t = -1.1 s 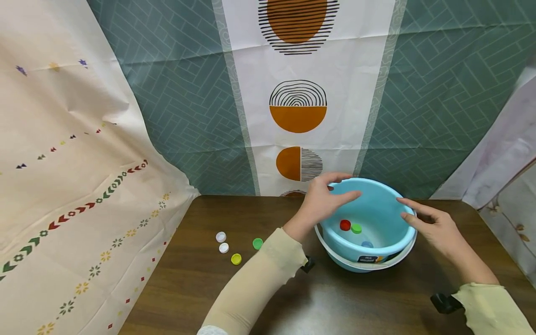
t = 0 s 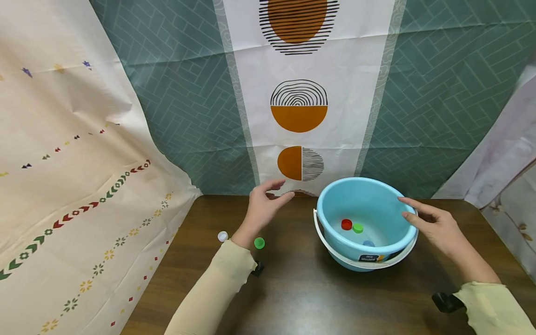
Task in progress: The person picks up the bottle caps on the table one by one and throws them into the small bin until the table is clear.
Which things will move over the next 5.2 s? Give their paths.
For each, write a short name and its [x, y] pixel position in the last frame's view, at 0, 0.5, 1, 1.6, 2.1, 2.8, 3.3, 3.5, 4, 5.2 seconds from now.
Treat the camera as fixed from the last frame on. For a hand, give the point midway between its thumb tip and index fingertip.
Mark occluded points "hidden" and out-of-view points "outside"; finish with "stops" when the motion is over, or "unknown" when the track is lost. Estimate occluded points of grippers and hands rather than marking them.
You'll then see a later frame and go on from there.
green bottle cap: [260, 243] [260, 243] [260, 243] [260, 243] [260, 242] [260, 241] [260, 240] [260, 235] [265, 218] [280, 194]
left hand: [287, 188] [266, 205] [259, 229] [260, 241] [260, 245] [258, 244] [258, 243] [259, 239] [264, 221] [281, 195]

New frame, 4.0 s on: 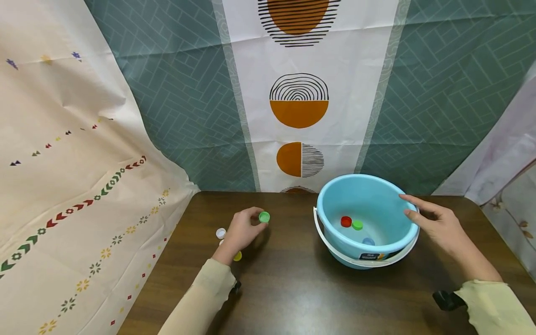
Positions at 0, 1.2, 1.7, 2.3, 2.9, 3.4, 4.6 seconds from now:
green bottle cap: [264, 217] [281, 192] [291, 188] [310, 182] [331, 181] [348, 183] [359, 186]
left hand: [263, 219] [280, 193] [291, 190] [309, 183] [331, 183] [349, 185] [361, 188]

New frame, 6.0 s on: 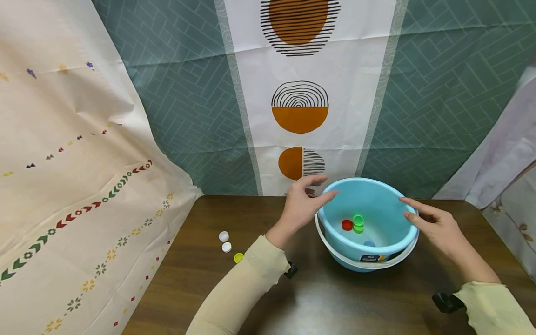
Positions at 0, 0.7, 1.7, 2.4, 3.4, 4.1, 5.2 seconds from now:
white bottle cap: [224, 236] [224, 236] [224, 236] [226, 235] [227, 234] [229, 227] [243, 208]
left hand: [329, 185] [266, 194] [214, 228] [220, 232] [226, 235] [228, 228] [243, 209]

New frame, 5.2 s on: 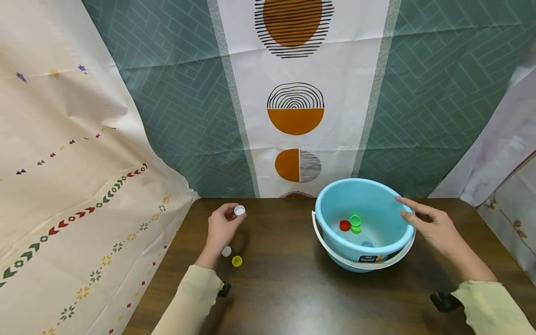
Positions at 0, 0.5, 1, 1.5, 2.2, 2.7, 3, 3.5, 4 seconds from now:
white bottle cap: [240, 210] [248, 204] [259, 199] [276, 193] [296, 190] [317, 188] [326, 187] [342, 190] [349, 193]
left hand: [240, 211] [249, 205] [260, 200] [277, 193] [298, 191] [318, 188] [328, 187] [344, 190] [352, 193]

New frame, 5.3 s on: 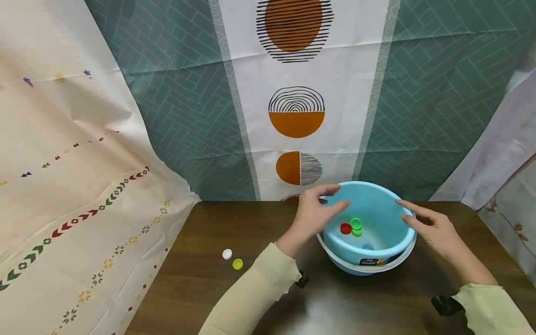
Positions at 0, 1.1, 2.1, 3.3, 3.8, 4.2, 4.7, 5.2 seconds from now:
white bottle cap: [227, 254] [227, 254] [228, 252] [226, 249] [234, 238] [240, 230] [246, 220] [252, 214]
left hand: [343, 194] [251, 210] [229, 252] [226, 254] [234, 241] [241, 231] [246, 223] [252, 215]

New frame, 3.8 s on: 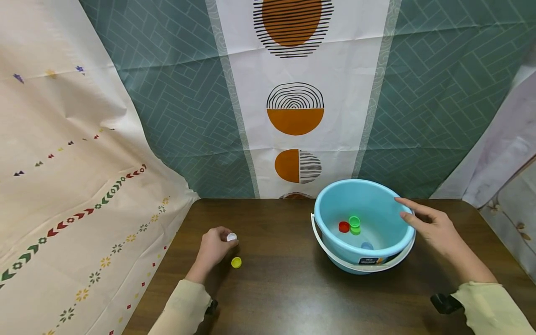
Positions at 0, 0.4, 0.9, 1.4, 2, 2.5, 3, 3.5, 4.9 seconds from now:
white bottle cap: [232, 237] [238, 229] [244, 219] [249, 213] [262, 207] [276, 201] [287, 199] [300, 196] [348, 201]
left hand: [232, 240] [239, 230] [244, 221] [250, 214] [264, 208] [279, 202] [290, 200] [303, 198] [352, 202]

